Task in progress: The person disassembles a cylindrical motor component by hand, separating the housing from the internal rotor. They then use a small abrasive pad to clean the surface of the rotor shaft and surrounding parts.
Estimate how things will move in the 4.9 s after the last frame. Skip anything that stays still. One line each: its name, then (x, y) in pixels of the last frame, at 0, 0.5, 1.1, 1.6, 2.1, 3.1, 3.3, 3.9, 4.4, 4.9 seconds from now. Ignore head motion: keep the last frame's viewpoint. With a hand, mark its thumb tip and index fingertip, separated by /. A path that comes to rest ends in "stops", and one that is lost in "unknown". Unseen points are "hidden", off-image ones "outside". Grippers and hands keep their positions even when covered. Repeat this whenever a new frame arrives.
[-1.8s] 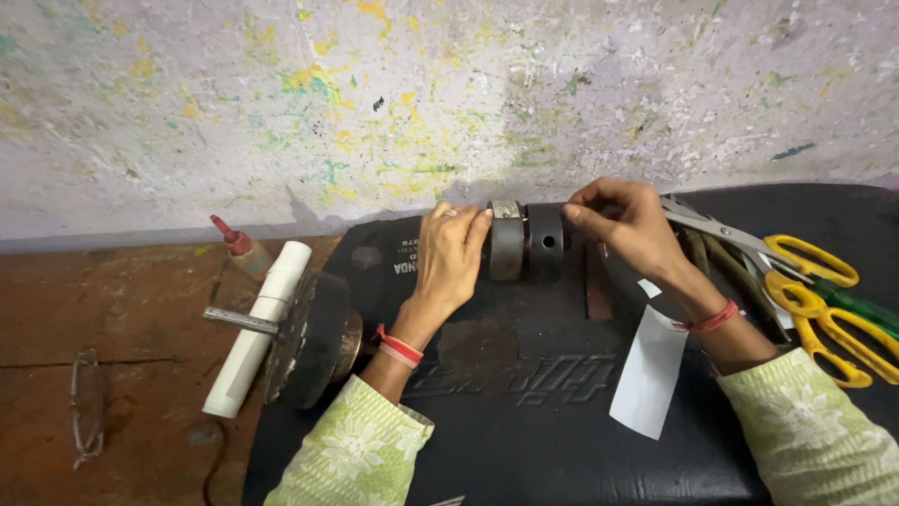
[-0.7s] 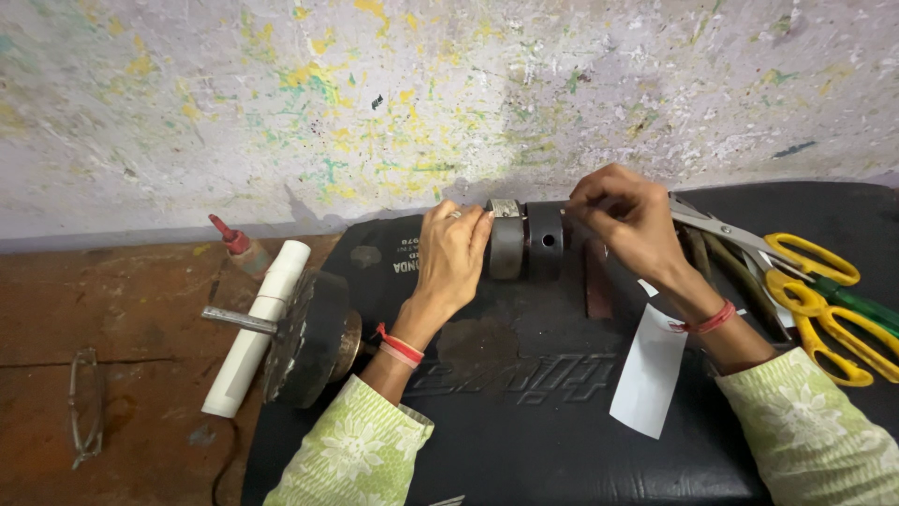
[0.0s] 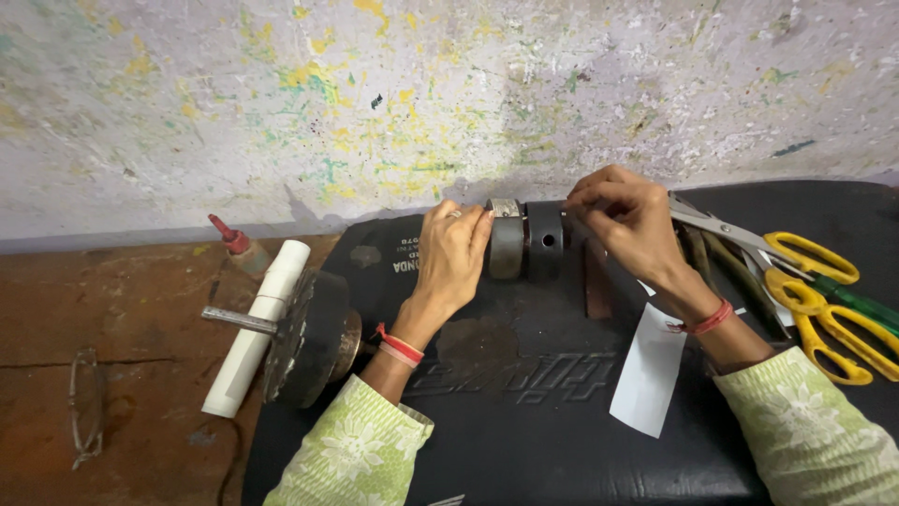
right hand: (594, 214)/(571, 206) (593, 212)/(571, 206) (595, 211)/(574, 203) (597, 214)/(570, 204) (580, 202)/(573, 194) (568, 217)/(569, 211) stops

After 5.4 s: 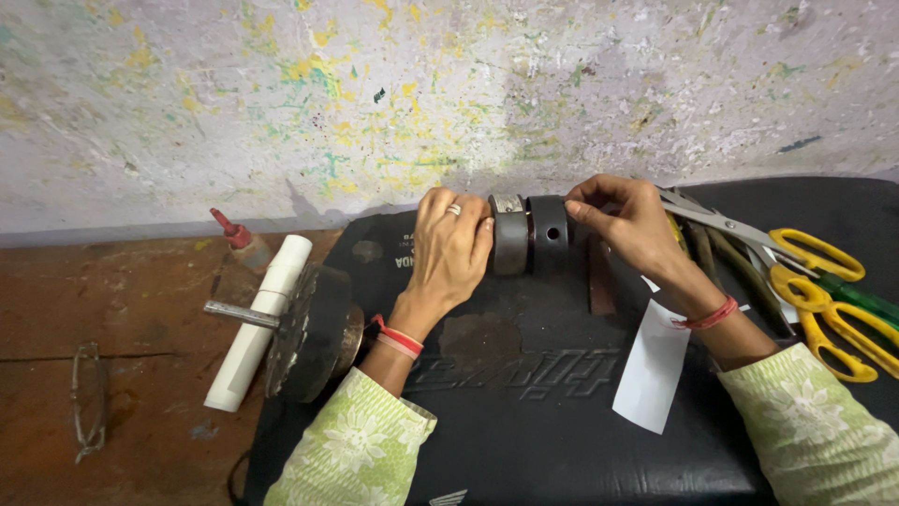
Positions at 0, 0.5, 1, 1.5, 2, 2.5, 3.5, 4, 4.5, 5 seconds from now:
long thin metal bolt: hidden hidden (485, 215) (459, 203) (436, 192) (514, 199) (522, 204) (530, 202) (538, 198) (537, 198)
left hand: (487, 221)/(481, 217) (486, 218)/(482, 221) (479, 218)/(476, 213) (492, 214)/(484, 221) (388, 190)/(407, 206) (464, 198)/(469, 202) (480, 202)/(489, 214) (497, 209)/(497, 205) stops
right hand: (573, 208)/(572, 206) (572, 209)/(572, 204) (576, 206)/(575, 203) (575, 208)/(575, 206) (577, 202)/(575, 200) (570, 202)/(571, 191) (567, 206)/(570, 194) (574, 199)/(573, 193) (589, 192)/(582, 180) (583, 199)/(582, 186)

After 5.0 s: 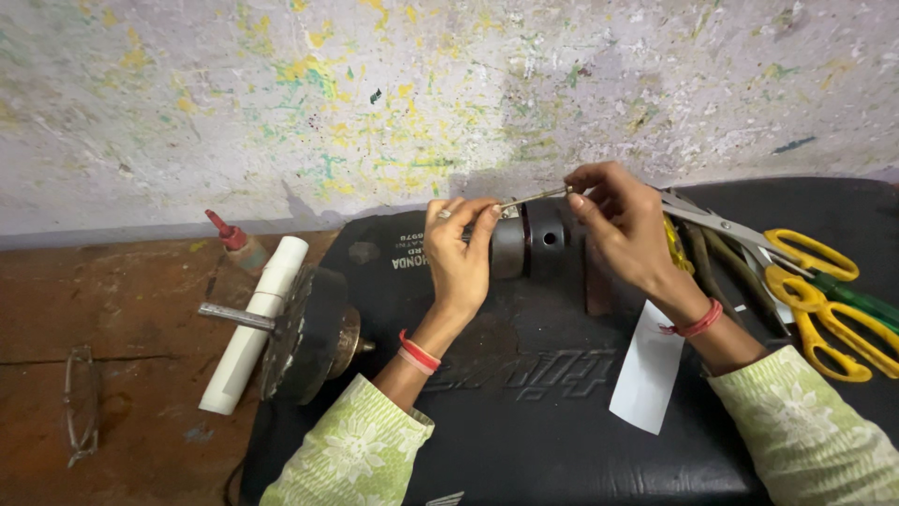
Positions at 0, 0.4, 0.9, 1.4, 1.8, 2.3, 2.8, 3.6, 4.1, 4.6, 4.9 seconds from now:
long thin metal bolt: (532, 198) (536, 198) (533, 199) (532, 200) (536, 202) (536, 203) (537, 207) (630, 218) (634, 243) (650, 253) (650, 253)
left hand: (497, 208)/(495, 206) (498, 206)/(496, 208) (498, 207)/(496, 206) (496, 206)/(494, 209) (499, 206)/(497, 209) (500, 207)/(498, 211) (501, 208)/(499, 210) (518, 224)/(490, 183) (518, 286)/(499, 188) (514, 284)/(497, 190) (515, 283)/(501, 195)
right hand: (578, 199)/(577, 187) (574, 200)/(577, 183) (568, 196)/(569, 193) (573, 205)/(577, 187) (570, 204)/(574, 191) (563, 215)/(571, 184) (559, 216)/(566, 190) (662, 232)/(666, 220) (655, 250)/(674, 234) (538, 286)/(533, 189) (541, 286)/(534, 193)

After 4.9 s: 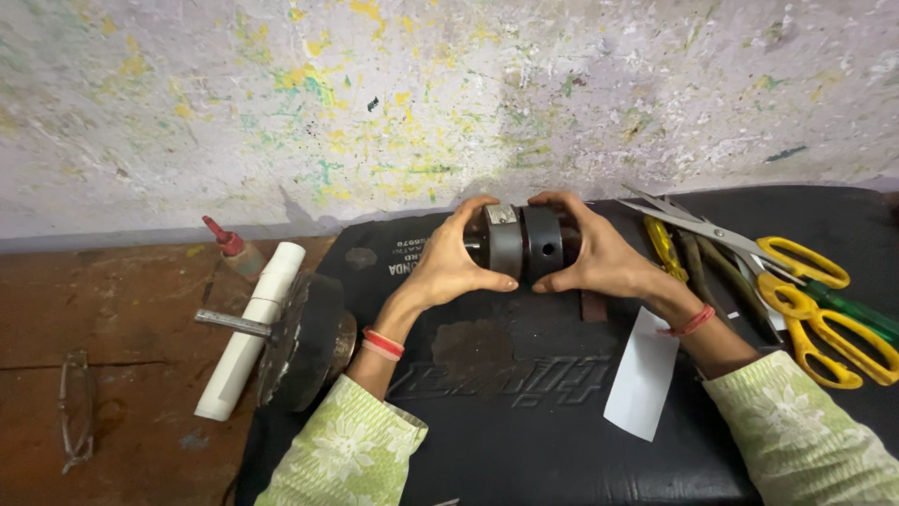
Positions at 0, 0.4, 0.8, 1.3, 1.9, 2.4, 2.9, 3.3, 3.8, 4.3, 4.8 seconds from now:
grey motor housing half with label: (503, 242) (498, 233) (499, 225) (511, 199) (499, 202) (533, 217) (536, 224) (562, 211) (568, 214) (555, 221) (543, 231)
black motor housing half: (544, 245) (542, 233) (546, 224) (563, 211) (552, 220) (497, 232) (509, 231) (502, 241) (474, 242) (426, 234) (426, 234)
motor rotor with shaft: hidden (469, 233) (468, 221) (486, 181) (475, 177) (568, 210) (573, 221) (533, 211) (552, 216) (536, 226) (514, 240)
left hand: (511, 290)/(498, 202) (505, 249)/(484, 192) (489, 230)/(459, 173) (543, 269)/(537, 213) (535, 262)/(485, 186) (520, 271)/(487, 178) (494, 226)/(469, 180) (494, 219)/(480, 189) (451, 212)/(453, 201) (546, 264)/(490, 174) (532, 268)/(496, 180)
right hand: (537, 292)/(530, 200) (537, 282)/(535, 189) (529, 270)/(540, 184) (543, 240)/(564, 181) (542, 255)/(567, 160) (523, 256)/(568, 164) (535, 249)/(553, 181) (584, 197)/(555, 192) (613, 186)/(563, 185) (590, 192)/(551, 190) (564, 216)/(552, 186)

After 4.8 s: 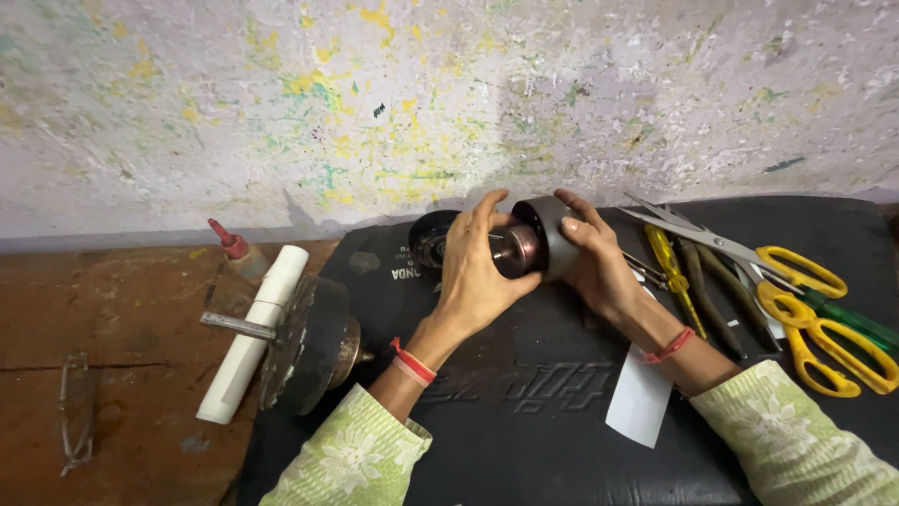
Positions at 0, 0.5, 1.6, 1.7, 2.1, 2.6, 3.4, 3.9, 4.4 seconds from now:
grey motor housing half with label: (548, 238) (553, 229) (529, 277) (529, 277) (529, 277) (529, 277) (529, 277) (529, 277) (515, 238)
black motor housing half: (433, 242) (433, 242) (433, 242) (433, 242) (433, 242) (433, 242) (460, 234) (419, 244) (419, 244)
motor rotor with shaft: (518, 246) (508, 245) (512, 245) (518, 246) (545, 249) (534, 231) (545, 243) stops
left hand: (536, 274)/(501, 187) (532, 262)/(487, 188) (531, 257)/(478, 190) (535, 263)/(487, 191) (548, 287)/(513, 194) (524, 263)/(499, 189) (478, 252)/(430, 187) (503, 238)/(465, 177) (485, 219)/(518, 214)
right hand: (568, 223)/(555, 193) (577, 223)/(571, 180) (556, 260)/(552, 177) (558, 263)/(549, 184) (532, 271)/(536, 222) (533, 261)/(545, 204) (529, 269)/(534, 222) (530, 260)/(543, 224) (521, 272)/(544, 210)

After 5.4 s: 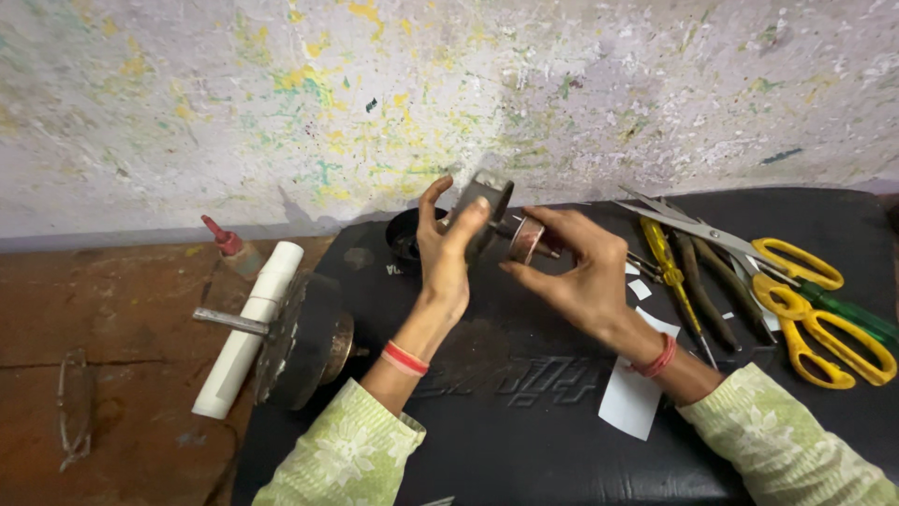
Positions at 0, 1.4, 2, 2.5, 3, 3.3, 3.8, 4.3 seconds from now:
grey motor housing half with label: (480, 215) (449, 207) (454, 212) (463, 214) (458, 213) (444, 208) (451, 209) (501, 238)
motor rotor with shaft: (525, 240) (554, 237) (549, 261) (544, 262) (541, 250) (548, 244) (542, 263) hidden
left hand: (475, 206)/(450, 180) (403, 191)/(463, 182) (400, 200)/(445, 183) (411, 199)/(457, 187) (414, 203)/(443, 184) (398, 202)/(429, 182) (408, 195)/(457, 187) (459, 202)/(502, 210)
right hand: (514, 265)/(528, 209) (538, 263)/(554, 215) (537, 283)/(543, 221) (529, 296)/(529, 225) (529, 268)/(531, 215) (538, 258)/(537, 216) (543, 261)/(549, 202) (528, 290)/(563, 180)

